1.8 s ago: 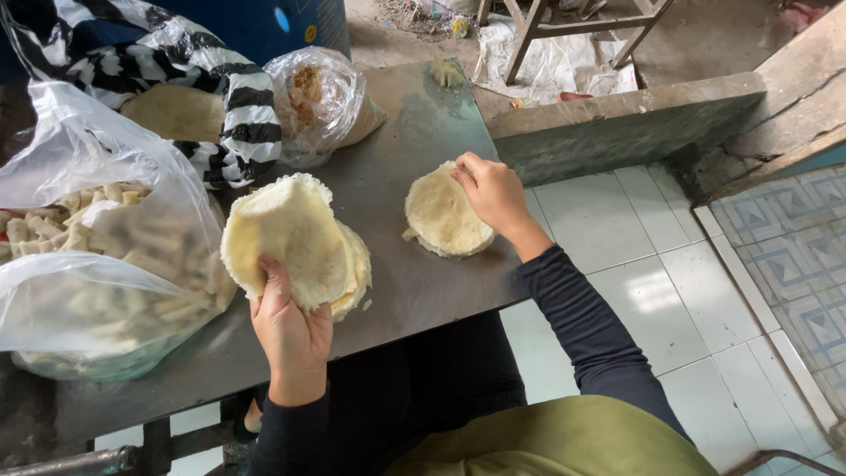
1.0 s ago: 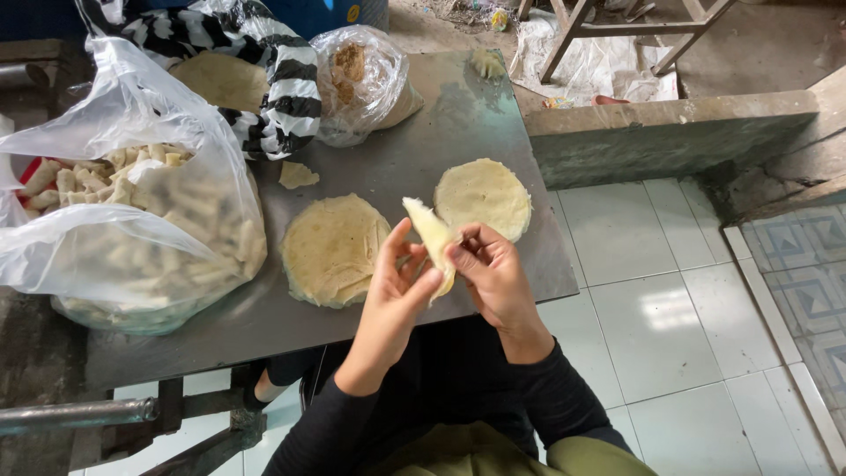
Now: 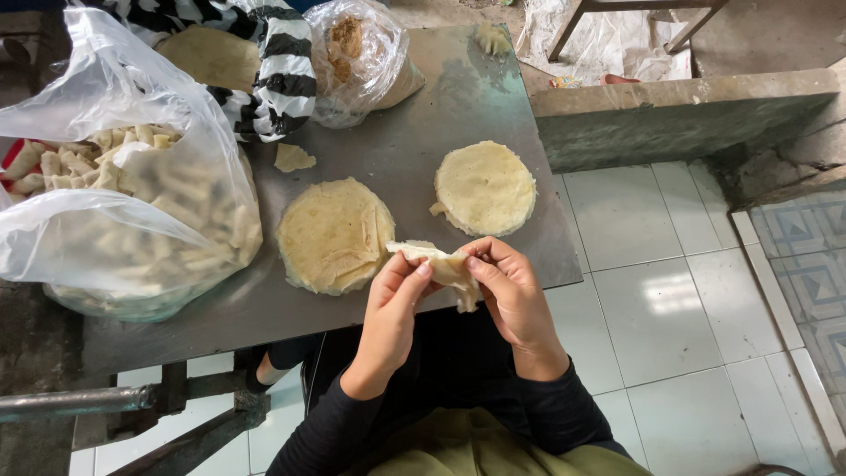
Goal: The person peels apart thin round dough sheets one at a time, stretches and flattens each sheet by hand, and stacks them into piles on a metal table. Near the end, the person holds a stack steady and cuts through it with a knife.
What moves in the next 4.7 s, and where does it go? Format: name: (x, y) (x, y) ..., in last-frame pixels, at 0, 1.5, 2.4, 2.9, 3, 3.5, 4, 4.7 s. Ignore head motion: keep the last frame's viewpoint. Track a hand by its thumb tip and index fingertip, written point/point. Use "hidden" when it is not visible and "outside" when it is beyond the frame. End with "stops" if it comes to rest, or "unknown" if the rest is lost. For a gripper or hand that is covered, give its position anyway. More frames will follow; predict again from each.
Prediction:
thin round dough sheet: (443, 267) (441, 263) (606, 230) (641, 223) (621, 204) (586, 205) (559, 206) (526, 252)
thin round dough sheet: hidden hidden (527, 182) (532, 187) (536, 160) (492, 183) stops
left hand: (421, 268)/(432, 261) (409, 252)/(415, 243) (567, 164)/(574, 150) (513, 163)/(510, 150) (513, 135)/(509, 123) (451, 204)/(462, 207) (444, 208)/(458, 212) (500, 236)/(511, 222)
right hand: (472, 259)/(461, 258) (466, 256)/(464, 232) (563, 209)/(551, 184) (593, 165)/(585, 158) (588, 141)/(584, 133) (532, 218)/(517, 211) (528, 226)/(512, 216) (568, 189)/(564, 176)

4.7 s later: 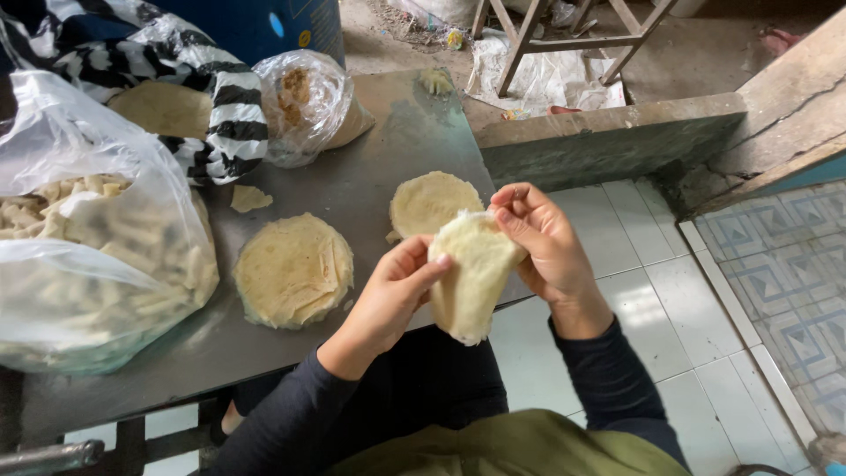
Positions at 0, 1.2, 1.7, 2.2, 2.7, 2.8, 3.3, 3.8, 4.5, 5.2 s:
thin round dough sheet: (471, 271) (397, 265) (401, 266) (397, 289) (390, 297) (392, 294) (404, 319) (393, 309) (386, 310) (394, 324)
left hand: (444, 258)/(457, 244) (323, 307)/(397, 261) (427, 334)/(403, 262) (394, 312)/(385, 292) (391, 307)/(385, 298) (386, 301)/(386, 298) (389, 307)/(395, 298) (394, 305)/(396, 292) (381, 306)/(384, 296) (373, 302)/(383, 293)
right hand: (500, 211)/(496, 200) (401, 321)/(410, 303) (418, 315)/(416, 306) (411, 301)/(416, 298) (406, 298)/(402, 300) (412, 292)/(402, 295) (408, 290)/(407, 285) (397, 319)/(402, 285) (380, 350)/(396, 305) (412, 317)/(405, 320)

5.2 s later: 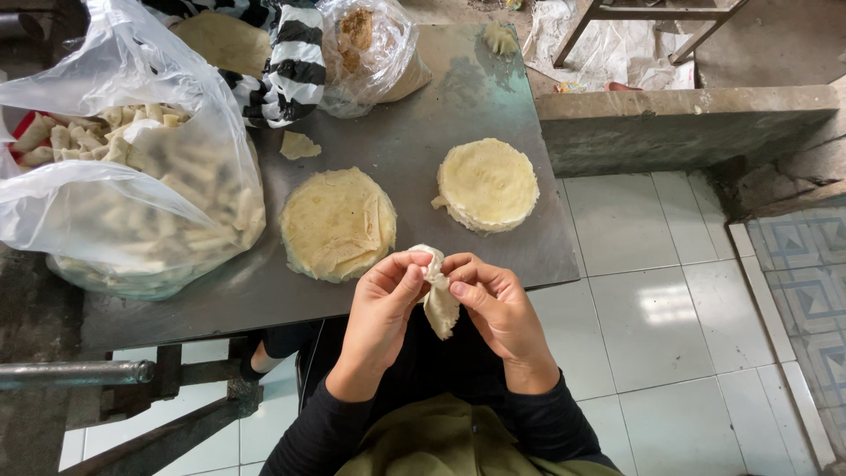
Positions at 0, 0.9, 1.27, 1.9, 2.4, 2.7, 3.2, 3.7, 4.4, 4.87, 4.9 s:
thin round dough sheet: (438, 291) (437, 289) (435, 280) (432, 286) (429, 281) (423, 269) (413, 216) (403, 193) (406, 201) (415, 208) (413, 207)
left hand: (418, 266)/(428, 258) (423, 278)/(434, 262) (413, 274)/(430, 250) (439, 289)/(422, 260) (427, 258)/(403, 232) (410, 247)/(413, 240) (414, 232)/(402, 202) (401, 200)/(406, 181) (396, 180)/(415, 178) (415, 198)/(415, 176) (414, 197)/(415, 177)
right hand: (457, 286)/(450, 288) (471, 269)/(453, 254) (460, 265)/(458, 259) (438, 265)/(438, 262) (442, 259)/(438, 255) (438, 249)/(433, 238) (427, 216)/(426, 215) (420, 195)/(427, 183) (429, 196)/(431, 180) stops

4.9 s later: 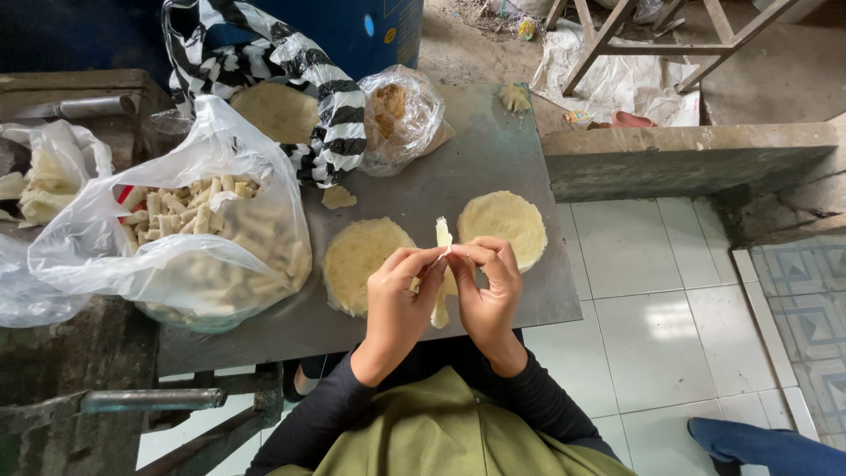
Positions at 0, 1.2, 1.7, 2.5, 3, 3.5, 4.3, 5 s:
thin round dough sheet: (442, 271) (453, 291) (447, 281) (440, 273) (445, 264) (441, 262) (443, 248) (434, 251)
left hand: (443, 262)/(444, 246) (446, 280)/(444, 274) (429, 261)/(436, 257) (440, 263)/(441, 256) (418, 259)/(428, 255) (411, 248)/(420, 241) (403, 245)/(411, 240) (421, 248)/(425, 246)
right hand: (452, 255)/(456, 246) (469, 256)/(465, 263) (465, 256)/(467, 247) (460, 258)/(458, 259) (478, 249)/(474, 250) (480, 246)/(468, 241) (478, 246)/(471, 235) (450, 249)/(445, 224)

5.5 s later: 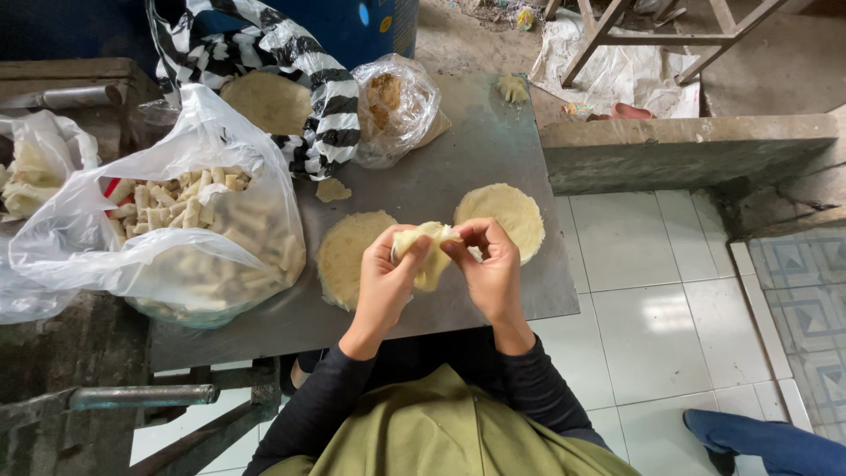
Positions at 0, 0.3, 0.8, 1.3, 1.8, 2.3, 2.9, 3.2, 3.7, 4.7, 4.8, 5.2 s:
thin round dough sheet: (424, 251) (433, 245) (378, 232) (434, 265) (424, 234) (417, 211) (459, 217) (492, 222) (515, 193) (500, 222) stops
thin round dough sheet: hidden hidden (488, 225) (530, 231) (535, 193) (501, 230) (500, 229) (500, 229) (500, 229) hidden hidden hidden
left hand: (424, 238)/(429, 237) (425, 241)/(428, 236) (333, 217)/(336, 209) (488, 223)/(502, 174) (501, 186)/(497, 176) (487, 197)/(483, 192) (491, 194)/(475, 183) (505, 199)/(507, 183) (503, 179)/(504, 174) (466, 246)/(478, 246) (466, 247)/(477, 247) (463, 249)/(478, 238)
right hand: (445, 242)/(456, 233) (435, 253)/(448, 244) (524, 210)/(515, 210) (554, 208)/(549, 201) (565, 190)/(563, 183) (524, 200)/(527, 198) (521, 194)/(532, 181) (509, 216)/(500, 197) (558, 194)/(554, 187) (531, 257)/(518, 250) (534, 260)/(517, 251) (532, 263)/(517, 248)

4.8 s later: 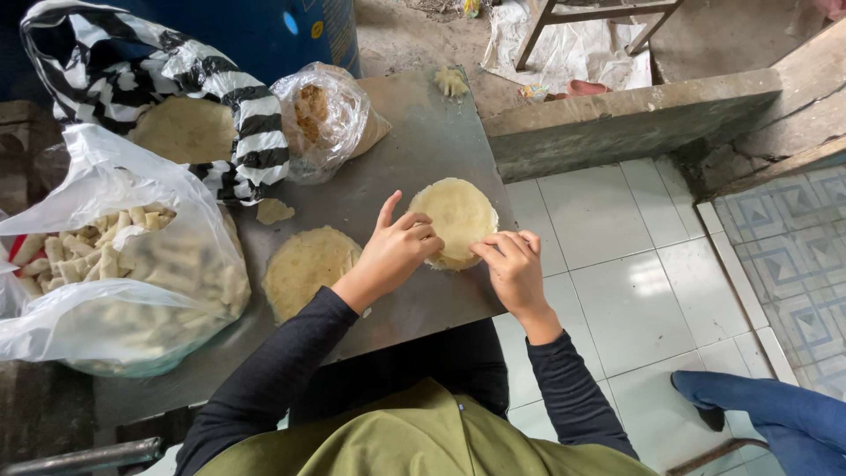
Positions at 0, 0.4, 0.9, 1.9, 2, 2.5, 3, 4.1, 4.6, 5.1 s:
thin round dough sheet: (311, 271) (311, 271) (311, 271) (312, 281) (309, 280) (299, 289) (310, 284) (313, 271) (362, 197) (435, 231)
left hand: (422, 250)/(434, 248) (416, 253)/(429, 240) (324, 324)/(307, 296) (361, 335)/(356, 298) (366, 332)/(358, 297) (366, 331)/(359, 296) (368, 333)/(362, 297) (359, 332)/(330, 303) (352, 324)/(326, 298) (439, 212)/(439, 193)
right hand: (492, 254)/(473, 247) (489, 258)/(472, 244) (362, 294)/(339, 292) (326, 270)/(327, 260) (314, 263)/(313, 254) (325, 298)/(296, 277) (290, 262)/(285, 250) (284, 242)/(290, 226) (363, 159)/(373, 163) (462, 213)/(454, 176)

